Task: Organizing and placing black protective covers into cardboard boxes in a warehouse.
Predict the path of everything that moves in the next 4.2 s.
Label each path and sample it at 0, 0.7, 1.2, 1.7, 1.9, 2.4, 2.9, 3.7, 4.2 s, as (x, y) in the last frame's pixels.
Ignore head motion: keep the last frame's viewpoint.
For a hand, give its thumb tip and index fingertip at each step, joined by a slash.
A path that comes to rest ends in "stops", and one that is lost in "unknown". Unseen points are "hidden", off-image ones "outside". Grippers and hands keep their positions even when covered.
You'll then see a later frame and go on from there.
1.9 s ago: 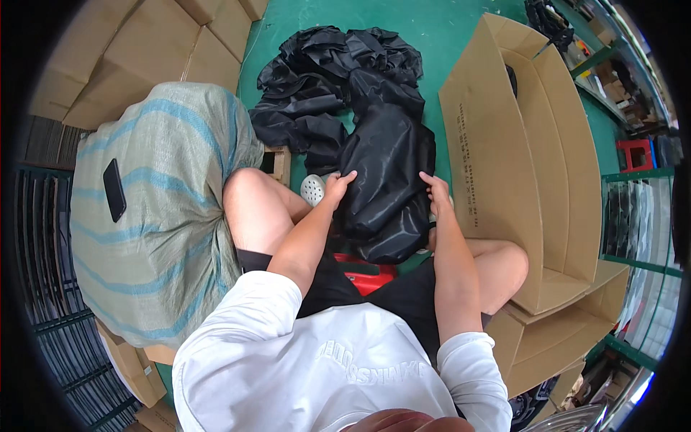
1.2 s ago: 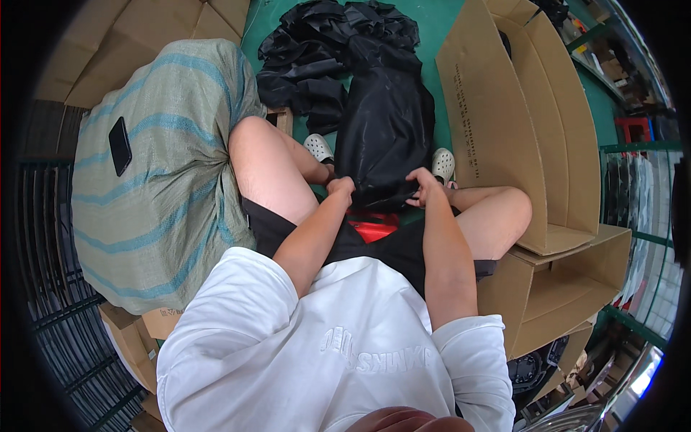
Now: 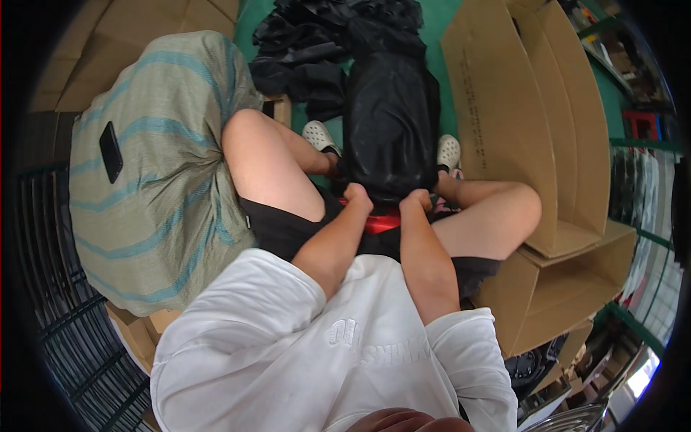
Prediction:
left hand: (348, 184)/(353, 184) (325, 159)/(333, 170) (344, 171)/(344, 176) (332, 151)/(331, 156) (342, 146)/(343, 151) (343, 115)/(342, 120) (343, 118)/(337, 121) (351, 76)/(351, 83) (347, 88)/(349, 95)
right hand: (421, 194)/(418, 196) (419, 139)/(421, 151) (433, 142)/(435, 147) (426, 118)/(423, 124) (445, 113)/(442, 115) (447, 130)/(445, 134) (442, 155)/(444, 162) (436, 97)/(430, 106) (435, 101)/(435, 113)

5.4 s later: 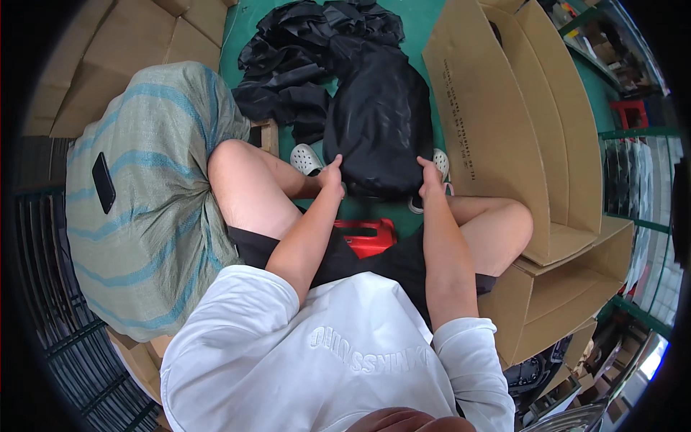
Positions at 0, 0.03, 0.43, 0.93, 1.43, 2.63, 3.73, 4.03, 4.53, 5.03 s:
left hand: (342, 153)/(341, 163) (340, 155)/(337, 164) (345, 175)/(352, 180) (337, 183)/(343, 183) (339, 136)/(343, 148) (382, 152)/(367, 120) (326, 129)/(326, 134) (328, 119)/(326, 125) (321, 129)/(309, 126) (308, 126)/(300, 125)
right hand: (420, 155)/(416, 159) (421, 156)/(419, 160) (421, 184)/(420, 190) (416, 190)/(413, 192) (426, 154)/(424, 161) (424, 119)/(425, 110) (441, 125)/(441, 112) (440, 126)/(441, 115) (434, 124)/(434, 112) (428, 123)/(430, 112)

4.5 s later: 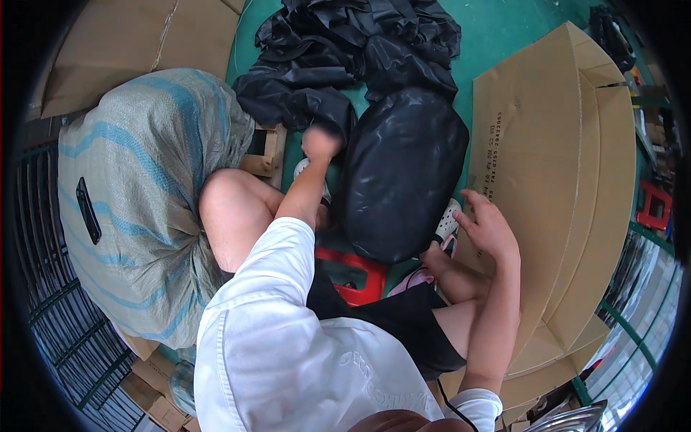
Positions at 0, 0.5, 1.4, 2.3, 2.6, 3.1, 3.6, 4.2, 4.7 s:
black protective cover: (322, 111) (322, 114) (303, 146) (299, 170) (327, 362) (408, 311) (399, 304) (357, 318) outside
left hand: (335, 141)/(321, 133) (321, 136)/(312, 131) (284, 85)/(266, 86) (266, 34)/(238, 43) (311, 319)/(295, 286) (354, 243)/(389, 199) (238, 188)/(290, 166) (203, 209)/(230, 177) (254, 395)/(244, 358)
right hand: (460, 213)/(465, 193) (454, 211)/(461, 191) (409, 199)/(417, 177) (414, 180)/(420, 157) (442, 220)/(468, 143) (479, 234)/(452, 207) (532, 248)/(505, 231) (481, 268)/(475, 238) (399, 392)/(400, 381)

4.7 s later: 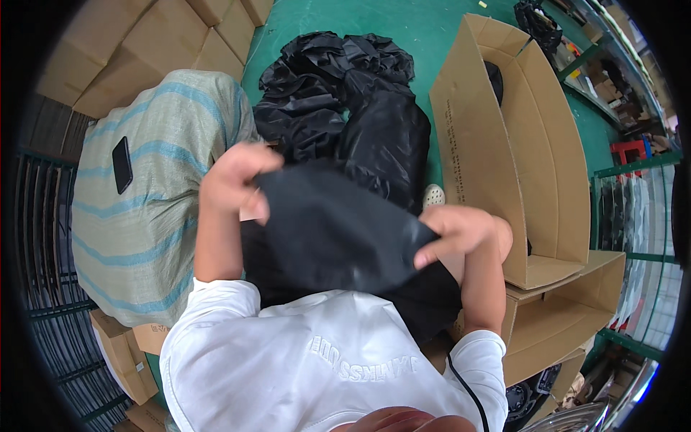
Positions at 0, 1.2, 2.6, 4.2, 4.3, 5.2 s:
black protective cover: (337, 229) (381, 160) (386, 162) (386, 156) stops
left hand: (270, 219)/(267, 193) (365, 89)/(365, 95) (341, 201)/(335, 204) unknown
right hand: (420, 268)/(418, 262) (422, 111)/(421, 114) (425, 211)/(427, 216) (445, 170)/(446, 159) (445, 170)/(445, 159) (438, 172)/(439, 162)

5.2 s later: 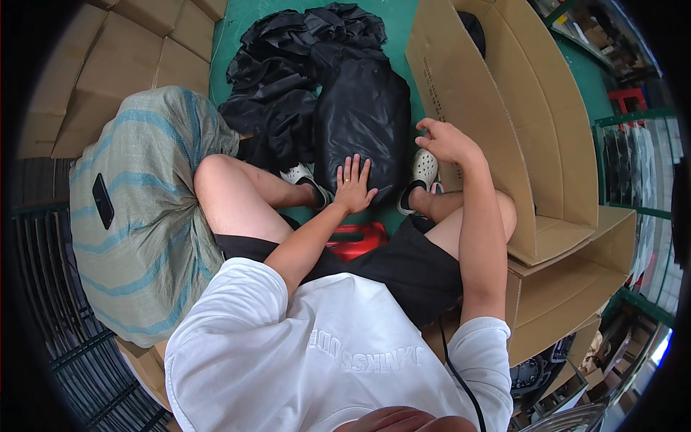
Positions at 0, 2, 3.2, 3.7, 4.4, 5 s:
left hand: (377, 189)/(369, 159) (381, 106)/(377, 107) (330, 149)/(332, 153) (285, 149)/(281, 142) (281, 143)/(277, 138) (286, 97)/(282, 99)
right hand: (420, 141)/(421, 129) (433, 119)/(437, 106) (437, 126)/(441, 114) (427, 129)/(431, 118) (413, 128)/(416, 116) (393, 116)/(396, 103)

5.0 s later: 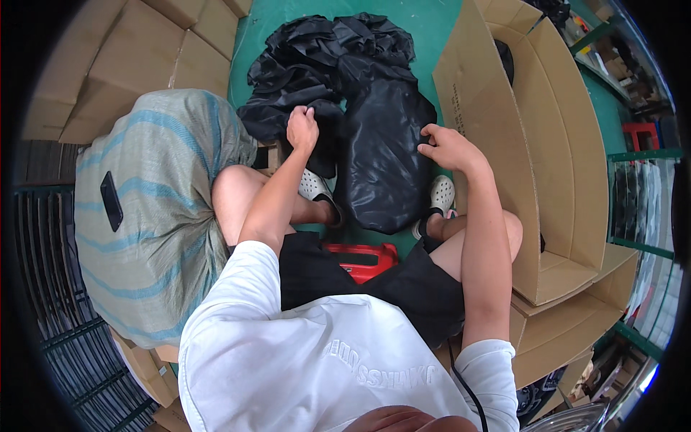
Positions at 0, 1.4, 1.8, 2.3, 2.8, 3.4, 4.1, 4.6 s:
black protective cover: (311, 135) (389, 172) (376, 168) (353, 164) (382, 155) (439, 208) (392, 193) (382, 232)
left hand: (310, 110)/(305, 112) (379, 183)/(348, 139) (300, 128)/(312, 126) (270, 105)/(264, 116) (291, 171)/(294, 156) (388, 138)/(375, 110) (327, 138)/(344, 140) (320, 214)/(335, 187)
right hand: (423, 148)/(426, 133) (403, 109)/(376, 112) (426, 118)/(412, 109) (421, 115)/(418, 114) (468, 109)/(465, 91) (428, 138)/(412, 105) (418, 130)/(403, 127) (423, 197)/(418, 181)

